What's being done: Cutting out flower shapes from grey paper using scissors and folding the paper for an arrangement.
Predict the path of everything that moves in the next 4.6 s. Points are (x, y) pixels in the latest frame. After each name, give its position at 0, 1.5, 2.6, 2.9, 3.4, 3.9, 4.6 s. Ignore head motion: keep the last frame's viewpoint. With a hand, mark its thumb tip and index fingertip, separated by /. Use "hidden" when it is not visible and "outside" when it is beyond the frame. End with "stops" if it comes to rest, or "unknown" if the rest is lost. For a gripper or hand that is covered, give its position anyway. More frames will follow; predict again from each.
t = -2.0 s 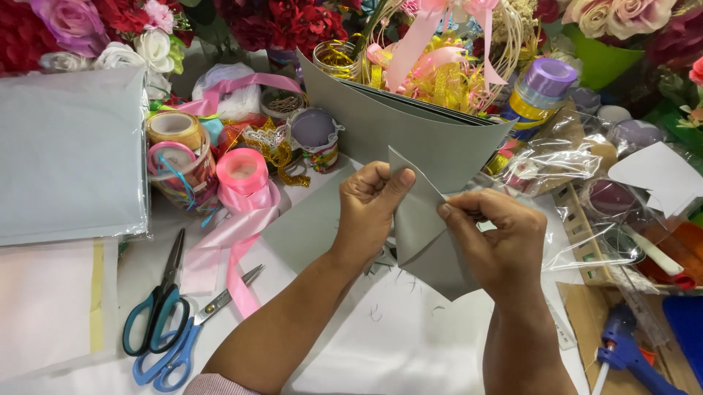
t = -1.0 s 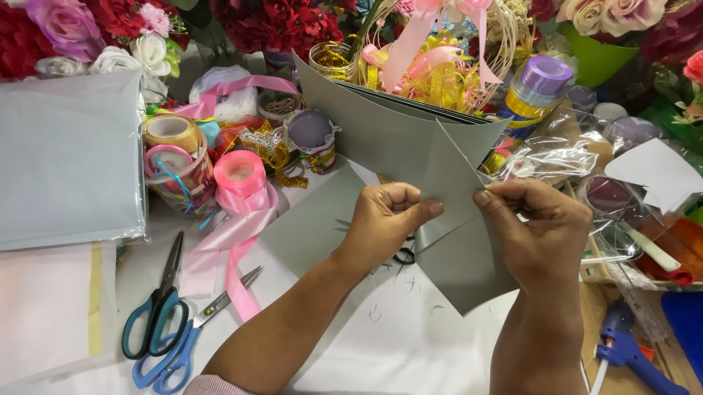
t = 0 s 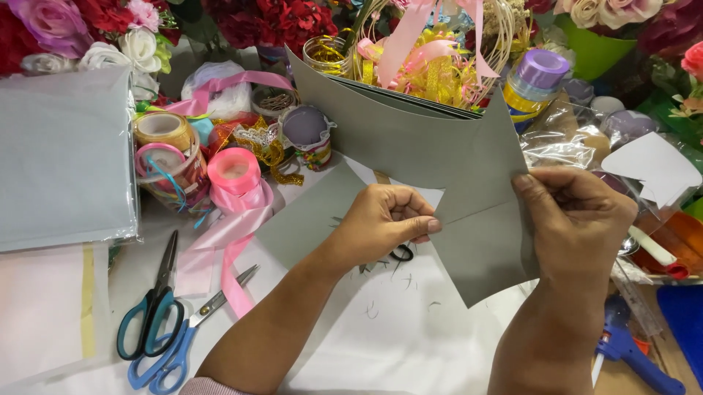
folded grey paper: (485, 208) (415, 187) (396, 188) (361, 138) (410, 178) (285, 64) (323, 76)
small black-handled scissors: (395, 250) (395, 250) (395, 250) (395, 250) (395, 250) (375, 232) (393, 210)
left hand: (442, 224)/(430, 226) (404, 181)/(405, 186) (348, 164)/(343, 166) (305, 132)/(307, 132) (382, 170)/(371, 163) (276, 113)/(257, 120) (324, 120)/(303, 107)
right hand: (518, 175)/(526, 173) (425, 186)/(427, 183) (490, 176)/(491, 187) (539, 164)/(510, 164) (472, 181)/(460, 172) (410, 241)/(411, 237) (424, 223)/(418, 222)

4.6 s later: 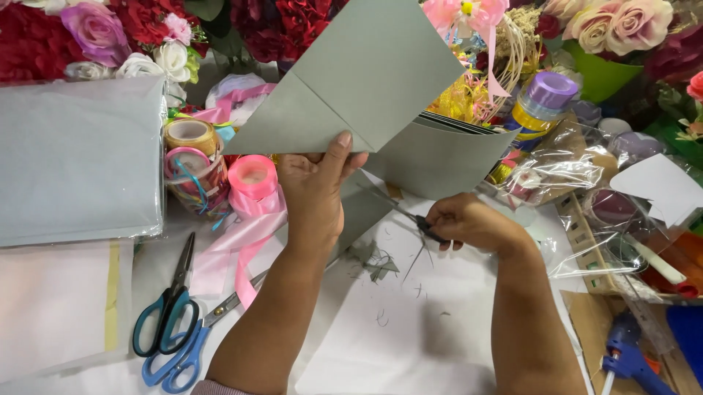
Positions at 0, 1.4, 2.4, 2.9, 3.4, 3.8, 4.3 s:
folded grey paper: (349, 90) (392, 109) (396, 112) (391, 111) (393, 111) (392, 110) (379, 111)
left hand: (348, 130)/(328, 118) (379, 164)/(342, 150) (387, 161)/(347, 134) (386, 159)/(345, 128) (386, 158)/(344, 124) (383, 160)/(341, 125) (365, 152)/(337, 137)
right hand: (435, 234)/(429, 233) (401, 256)/(401, 241) (402, 259)/(404, 242) (400, 256)/(408, 246) (400, 252)/(410, 247) stops

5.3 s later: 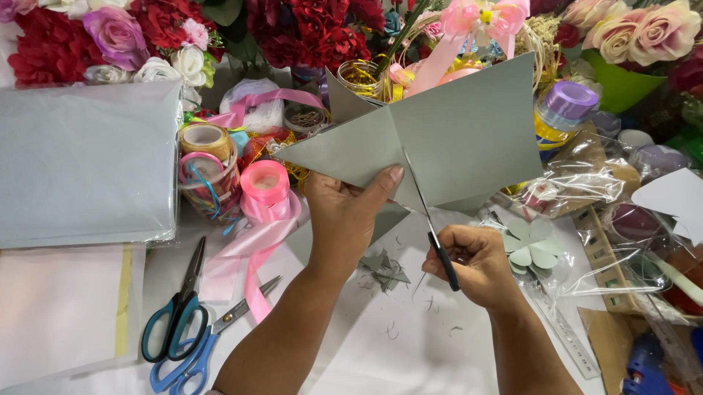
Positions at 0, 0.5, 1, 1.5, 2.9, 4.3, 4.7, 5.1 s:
folded grey paper: (415, 143) (409, 148) (421, 160) (423, 162) (397, 179) (359, 157) (390, 155) (417, 171)
small black-handled scissors: (432, 230) (427, 231) (433, 229) (436, 231) (449, 237) (403, 258) (384, 281) (402, 302)
left hand: (401, 166)/(381, 147) (380, 154)/(355, 133) (405, 167)/(386, 151) (409, 167)/(393, 157) (424, 181)/(407, 169) (373, 162)/(353, 152) (388, 166)/(372, 144) (416, 183)/(408, 161)
right hand: (418, 262)/(430, 260) (416, 265)/(428, 264) (418, 264)/(430, 260) (416, 264)/(428, 260) (424, 256)/(440, 257) (415, 272)/(423, 275) (398, 289)/(399, 268) (480, 200)/(486, 175)

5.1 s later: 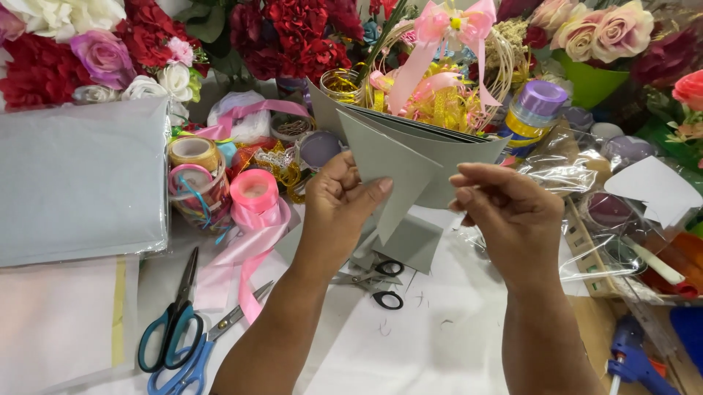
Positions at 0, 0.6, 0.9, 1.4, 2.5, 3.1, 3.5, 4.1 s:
folded grey paper: (393, 170) (426, 209) (432, 227) (436, 220) (433, 188) (441, 198) stops
left hand: (392, 182)/(385, 161) (419, 206)/(425, 187) (413, 207)/(422, 186) (419, 218)/(425, 180) (438, 217)/(423, 190) (449, 224)/(432, 204) (450, 218)/(439, 205) (467, 226)/(454, 211)
right hand: (454, 195)/(458, 171) (439, 244)/(441, 217) (442, 248)/(447, 228) (447, 247)/(457, 224) (457, 209)/(469, 208) (469, 194)/(476, 203) (476, 192)/(484, 201) (470, 190)/(488, 193)

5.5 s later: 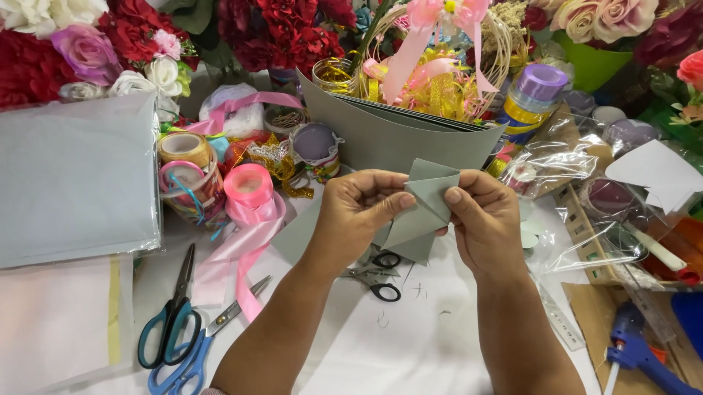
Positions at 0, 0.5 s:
left hand: (417, 191)/(415, 184) (407, 185)/(399, 177)
right hand: (446, 191)/(440, 185) (412, 198)/(436, 168)

